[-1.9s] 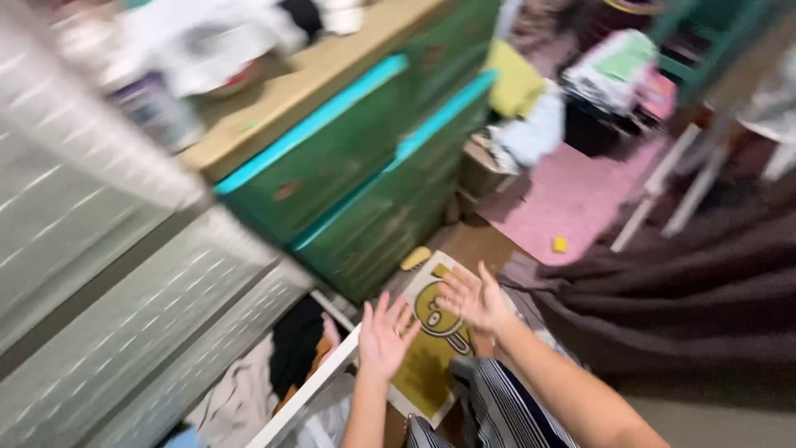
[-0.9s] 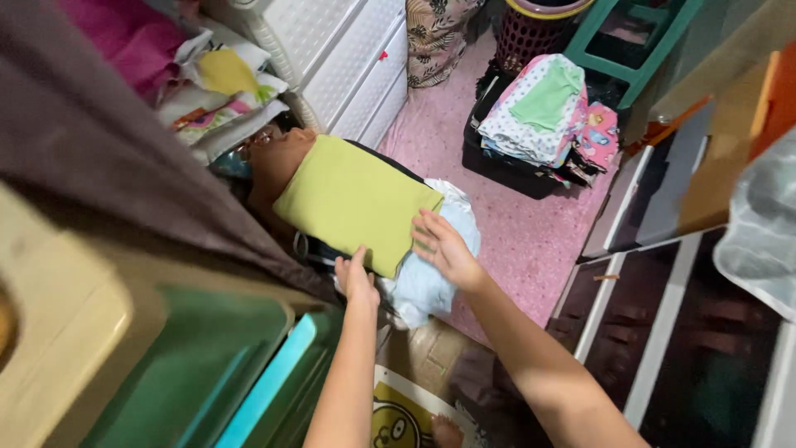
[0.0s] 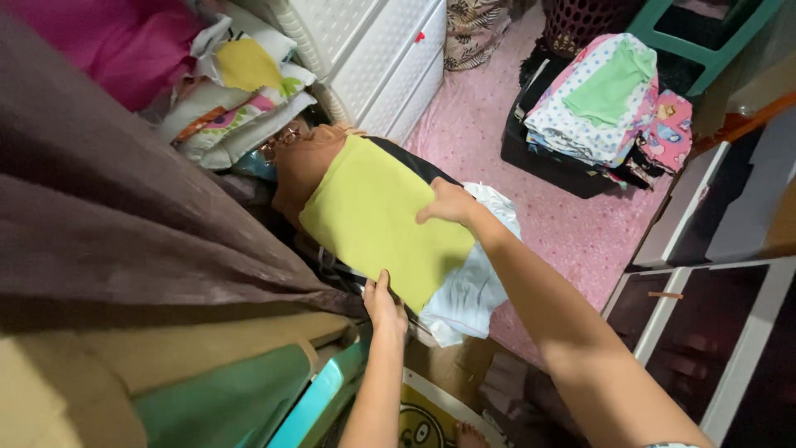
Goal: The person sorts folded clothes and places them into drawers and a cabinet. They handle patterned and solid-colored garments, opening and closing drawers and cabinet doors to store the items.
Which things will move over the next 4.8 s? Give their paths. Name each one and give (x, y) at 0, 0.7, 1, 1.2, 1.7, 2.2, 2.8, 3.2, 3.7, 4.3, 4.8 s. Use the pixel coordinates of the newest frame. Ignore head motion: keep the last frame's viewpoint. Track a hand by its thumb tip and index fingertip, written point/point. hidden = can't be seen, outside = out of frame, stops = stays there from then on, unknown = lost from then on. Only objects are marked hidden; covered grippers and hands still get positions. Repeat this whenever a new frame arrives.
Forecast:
lime green folded garment: (383, 221) outside outside outside outside outside outside outside outside outside outside
left hand: (384, 269)/(376, 269) outside/(469, 437) outside outside outside outside outside outside outside outside outside
right hand: (412, 222)/(428, 194) outside/(536, 429) outside outside outside outside outside outside outside outside outside

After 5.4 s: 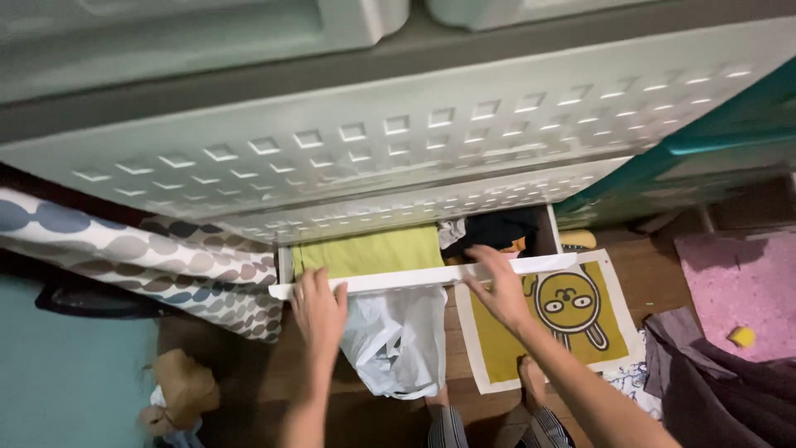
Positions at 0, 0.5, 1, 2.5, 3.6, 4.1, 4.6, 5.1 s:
white plastic drawer with mixed-color clothes: (423, 271) (433, 268) (435, 244) hidden hidden hidden hidden hidden
left hand: (347, 285)/(326, 269) (359, 303)/(327, 286) (356, 275)/(326, 253) outside outside outside outside outside
right hand: (463, 280)/(467, 252) (545, 257)/(528, 257) (562, 219)/(545, 233) outside outside outside outside outside

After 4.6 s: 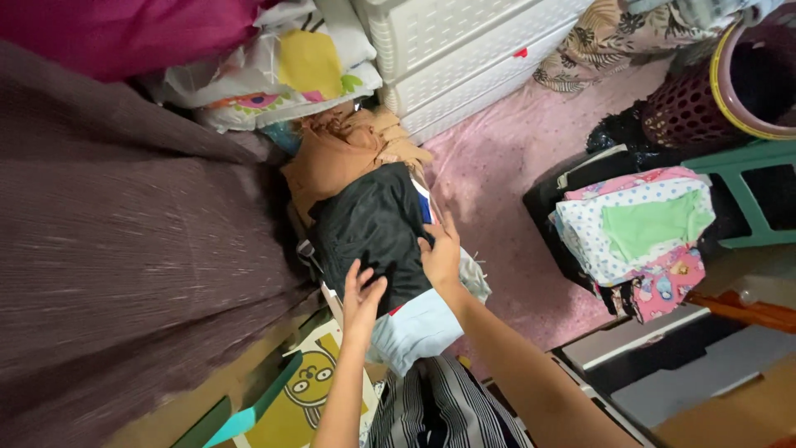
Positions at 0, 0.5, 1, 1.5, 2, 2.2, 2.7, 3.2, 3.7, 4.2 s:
black folded shorts: (373, 234) (353, 230) (366, 253) (399, 261) (591, 170) (594, 126) (443, 178) (381, 242) stops
left hand: (382, 279)/(355, 262) (381, 242)/(373, 248) (379, 282)/(379, 268) (332, 263)/(329, 254) (528, 174)/(575, 201) (557, 122)/(564, 133) (452, 193)/(436, 194) (412, 288)/(399, 321) (483, 157)/(473, 149) (455, 39)/(470, 45)
right hand: (421, 240)/(425, 224) (379, 270)/(373, 264) (379, 247)/(373, 261) (450, 253)/(415, 273) (681, 133)/(643, 130) (687, 111)/(656, 104) (514, 120)/(490, 129) (454, 181)/(457, 189) (562, 62)/(544, 65) outside

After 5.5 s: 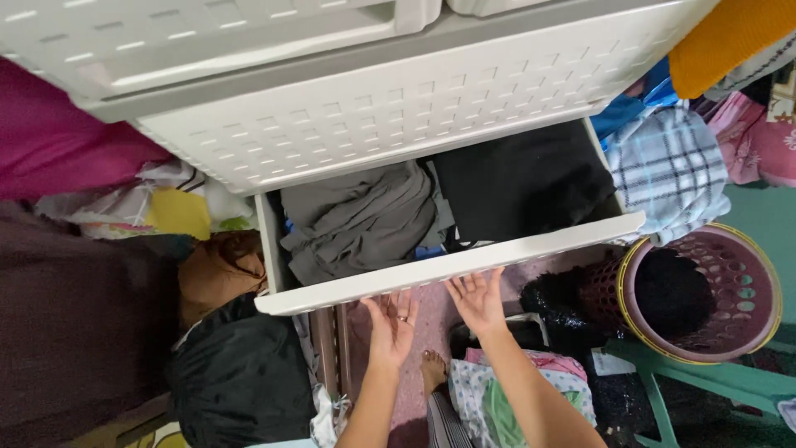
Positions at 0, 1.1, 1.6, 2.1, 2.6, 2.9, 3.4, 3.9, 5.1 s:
black folded shorts: (243, 376) (243, 376) (240, 376) (220, 393) (205, 388) (177, 408) (36, 411) outside (374, 266)
white plastic drawer with dark clothes: (448, 249) (483, 217) stops
left hand: (361, 296)/(386, 290) (272, 369)/(295, 352) outside/(208, 443) (241, 436)/(241, 424) (273, 408)/(265, 403) (231, 430)/(232, 419) outside (200, 365)/(228, 332) (357, 225)/(296, 214)
right hand: (503, 264)/(473, 268) (369, 309)/(359, 311) (286, 347)/(303, 334) (277, 352)/(287, 335) (255, 357)/(276, 330) (210, 370)/(263, 341) (103, 331)/(126, 318) (380, 267)/(404, 235) (414, 218)/(456, 194)

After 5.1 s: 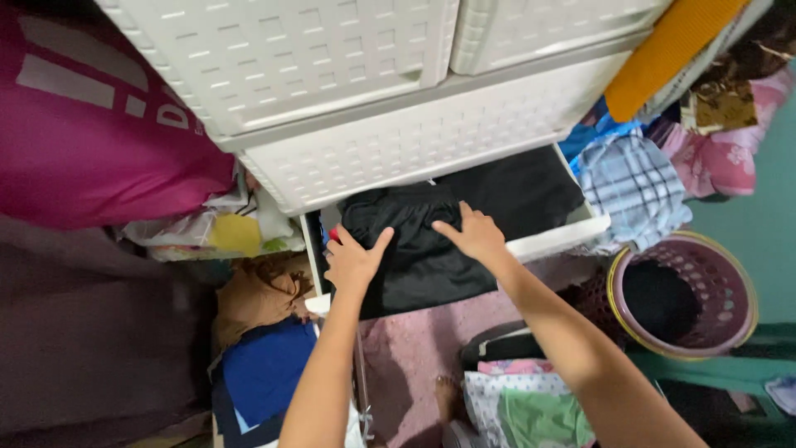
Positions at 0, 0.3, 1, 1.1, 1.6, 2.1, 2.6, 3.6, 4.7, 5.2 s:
black folded shorts: (410, 249) (402, 230) (396, 217) (394, 217) (383, 221) (397, 198) (397, 198) hidden hidden hidden
white plastic drawer with dark clothes: (479, 246) (479, 246) (479, 246) (479, 246) (479, 246) (479, 246) (442, 233) (432, 200) (344, 255) (344, 255)
left hand: (391, 226)/(338, 226) (367, 212)/(348, 228) (386, 273)/(377, 207) (381, 277)/(373, 211) (375, 269)/(368, 205) (413, 300)/(410, 259) (393, 256)/(389, 224) (372, 236)/(350, 214) (284, 421)/(262, 416) (286, 409)/(273, 404)
right hand: (433, 221)/(462, 205) (421, 198)/(440, 184) (431, 262)/(401, 204) (429, 261)/(398, 202) (415, 258)/(391, 199) (527, 274)/(504, 227) (503, 222)/(497, 193) (474, 192)/(507, 169) (302, 360)/(302, 316) (306, 352)/(301, 335)

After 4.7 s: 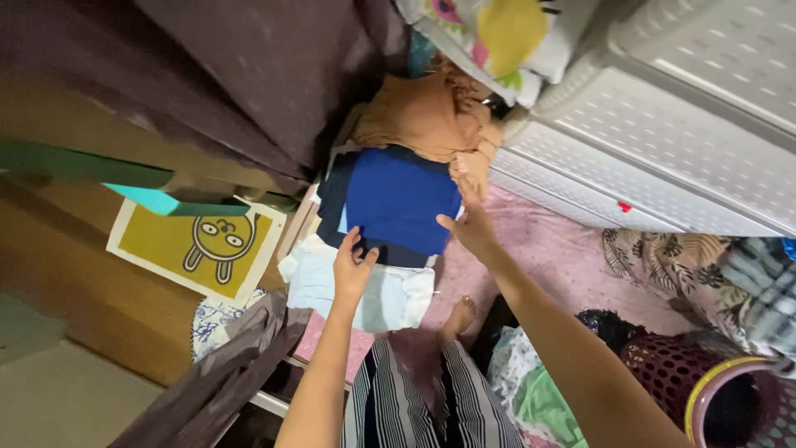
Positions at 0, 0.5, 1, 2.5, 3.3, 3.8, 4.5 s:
blue and navy folded garments: (396, 203) (391, 203) (372, 224) (368, 186) (373, 201) (349, 220) (380, 263)
left hand: (375, 249)/(357, 227) (384, 240)/(371, 225) (353, 229)/(367, 236) (375, 201)/(357, 201) (385, 231)/(371, 203) (324, 208)/(306, 204) (334, 245)/(357, 243)
right hand: (434, 215)/(460, 174) (430, 207)/(438, 188) (362, 280)/(365, 261) (369, 257)/(369, 224) (384, 213)/(416, 201) (376, 225)/(385, 200) (435, 226)/(416, 239)

